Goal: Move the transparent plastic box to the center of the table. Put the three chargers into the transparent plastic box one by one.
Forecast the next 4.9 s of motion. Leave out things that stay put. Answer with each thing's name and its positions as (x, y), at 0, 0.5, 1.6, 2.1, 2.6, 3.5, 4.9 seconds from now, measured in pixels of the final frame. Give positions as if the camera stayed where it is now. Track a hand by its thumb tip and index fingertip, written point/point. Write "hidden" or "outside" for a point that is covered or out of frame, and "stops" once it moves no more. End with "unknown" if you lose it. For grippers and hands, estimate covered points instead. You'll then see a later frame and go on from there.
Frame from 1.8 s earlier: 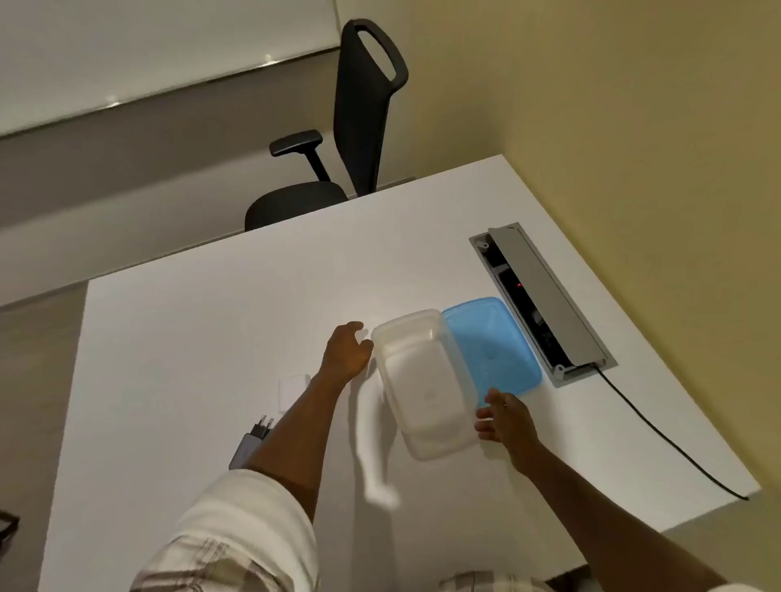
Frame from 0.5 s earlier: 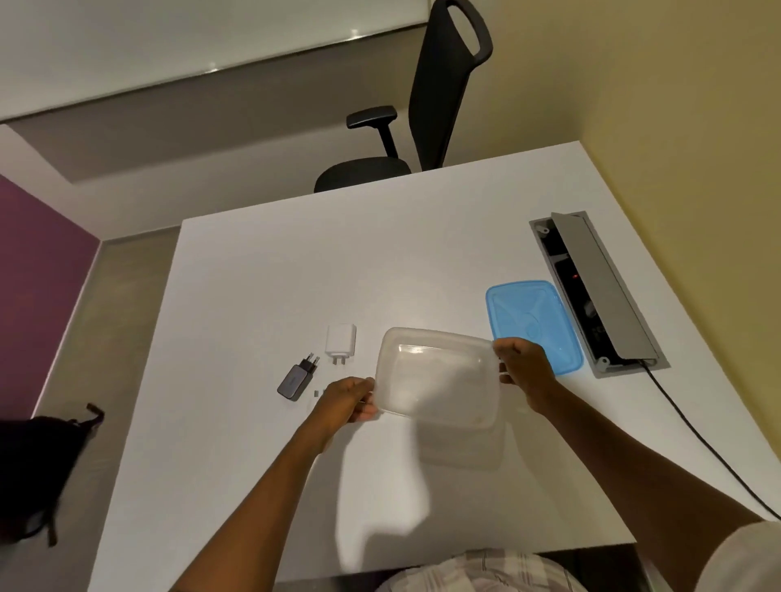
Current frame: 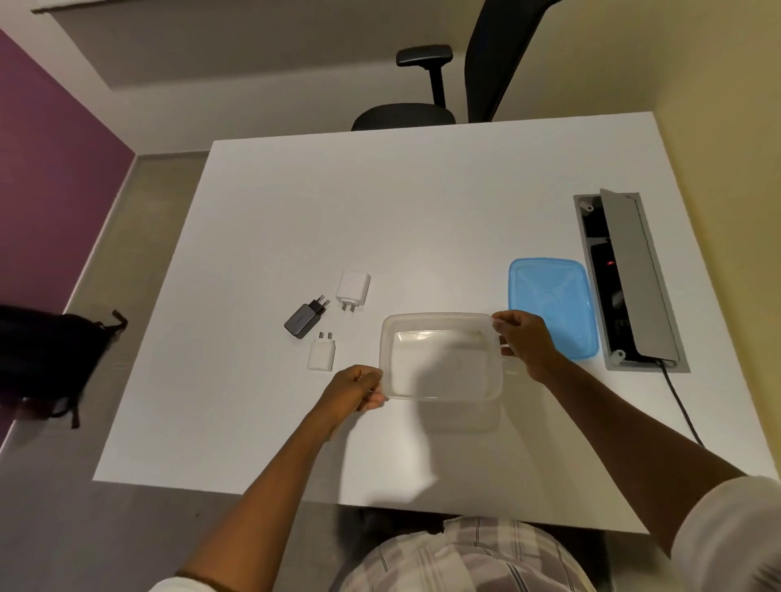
small white charger: (321, 354) (321, 354) (321, 354) (313, 352) (377, 352) (400, 356) (397, 355)
left hand: (375, 375)/(382, 385) (336, 375)/(346, 376) (318, 380)/(292, 360) stops
right hand: (496, 323)/(493, 323) (498, 297)/(495, 290) (297, 362)/(321, 332) (297, 365)/(313, 333) (361, 370)/(380, 330) (390, 375)/(402, 338) (360, 289)/(334, 289)

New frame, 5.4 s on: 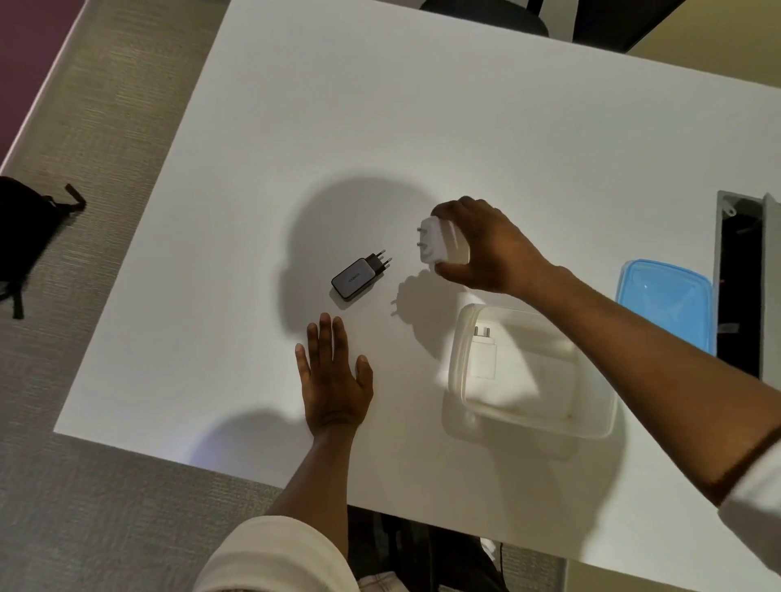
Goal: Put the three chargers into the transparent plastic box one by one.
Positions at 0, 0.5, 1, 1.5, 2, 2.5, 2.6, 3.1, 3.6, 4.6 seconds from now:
large white charger: (442, 240) (524, 340) (520, 359) (509, 365) stops
dark gray charger: (358, 277) (358, 277) (358, 277) (358, 277) (358, 277) (356, 275) (352, 273) (357, 269) (383, 290) (547, 371)
left hand: (357, 358)/(332, 323) (358, 356)/(332, 322) (358, 355)/(333, 320) (358, 355)/(333, 321) (358, 358)/(332, 323) (318, 339)/(295, 302) (319, 339)/(295, 302) (316, 338)/(294, 301) (318, 338)/(294, 301) (380, 367)/(366, 327)
right hand: (438, 265)/(437, 218) (505, 346)/(536, 320) (503, 353)/(543, 350) (523, 346)/(537, 352) (478, 321)/(498, 308) (338, 283)/(377, 265) (326, 280)/(371, 256) (354, 276)/(362, 256) (376, 291)/(383, 264) (553, 365)/(564, 362)

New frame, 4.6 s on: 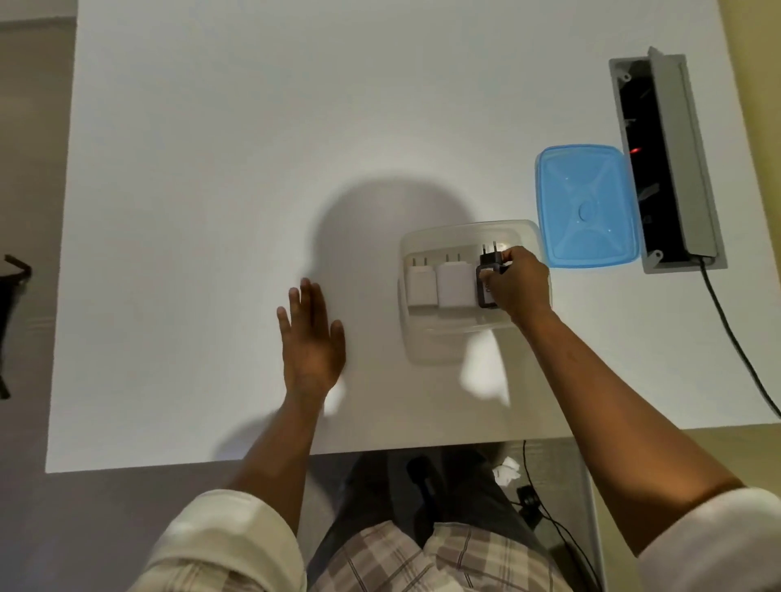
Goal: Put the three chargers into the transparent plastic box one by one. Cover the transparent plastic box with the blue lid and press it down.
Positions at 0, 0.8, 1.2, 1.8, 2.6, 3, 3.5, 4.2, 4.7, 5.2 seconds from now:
blue plastic lid: (587, 206) (587, 206) (587, 206) (587, 206) (587, 206) (589, 213) (588, 212) (592, 160) (516, 247) (481, 279)
left hand: (331, 322)/(308, 290) (363, 324)/(345, 289) (373, 324)/(356, 286) (388, 252)/(384, 207) (572, 152)/(556, 135) (579, 157)/(552, 139) (576, 160)/(553, 159) (522, 92)/(501, 127) (454, 260)/(442, 198) (434, 304)/(406, 244)
right hand: (487, 270)/(499, 264) (487, 287)/(500, 259) (485, 276)/(494, 261) (568, 245)/(573, 226) (652, 276)/(656, 266) (644, 278)/(650, 271) (634, 257)/(635, 255) (678, 194)/(659, 208) (584, 293)/(597, 270) (540, 325)/(551, 288)

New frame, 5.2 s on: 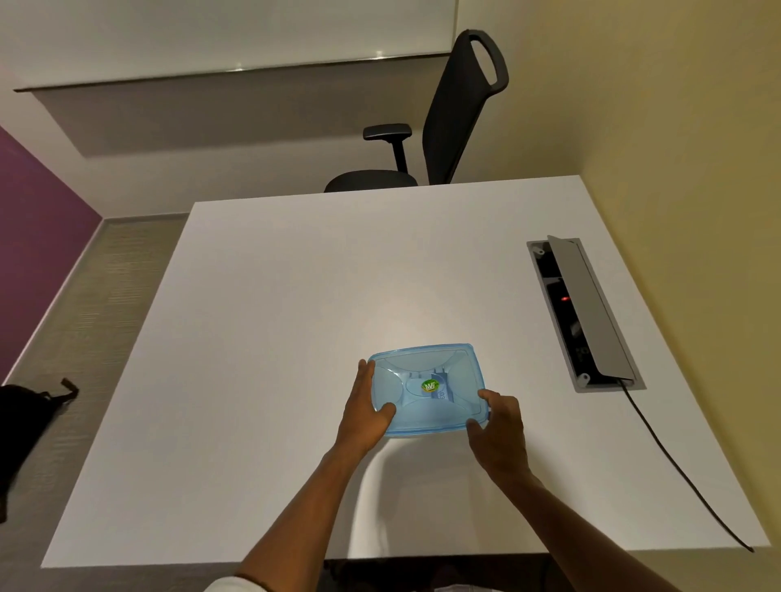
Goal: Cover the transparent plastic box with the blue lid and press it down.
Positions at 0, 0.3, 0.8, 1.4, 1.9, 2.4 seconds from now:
left hand: (389, 407)/(370, 362) (392, 402)/(370, 359) (409, 390)/(383, 350) (427, 387)/(399, 353) stops
right hand: (472, 427)/(479, 397) (471, 428)/(479, 398) (462, 397)/(475, 378) (434, 384)/(453, 351) stops

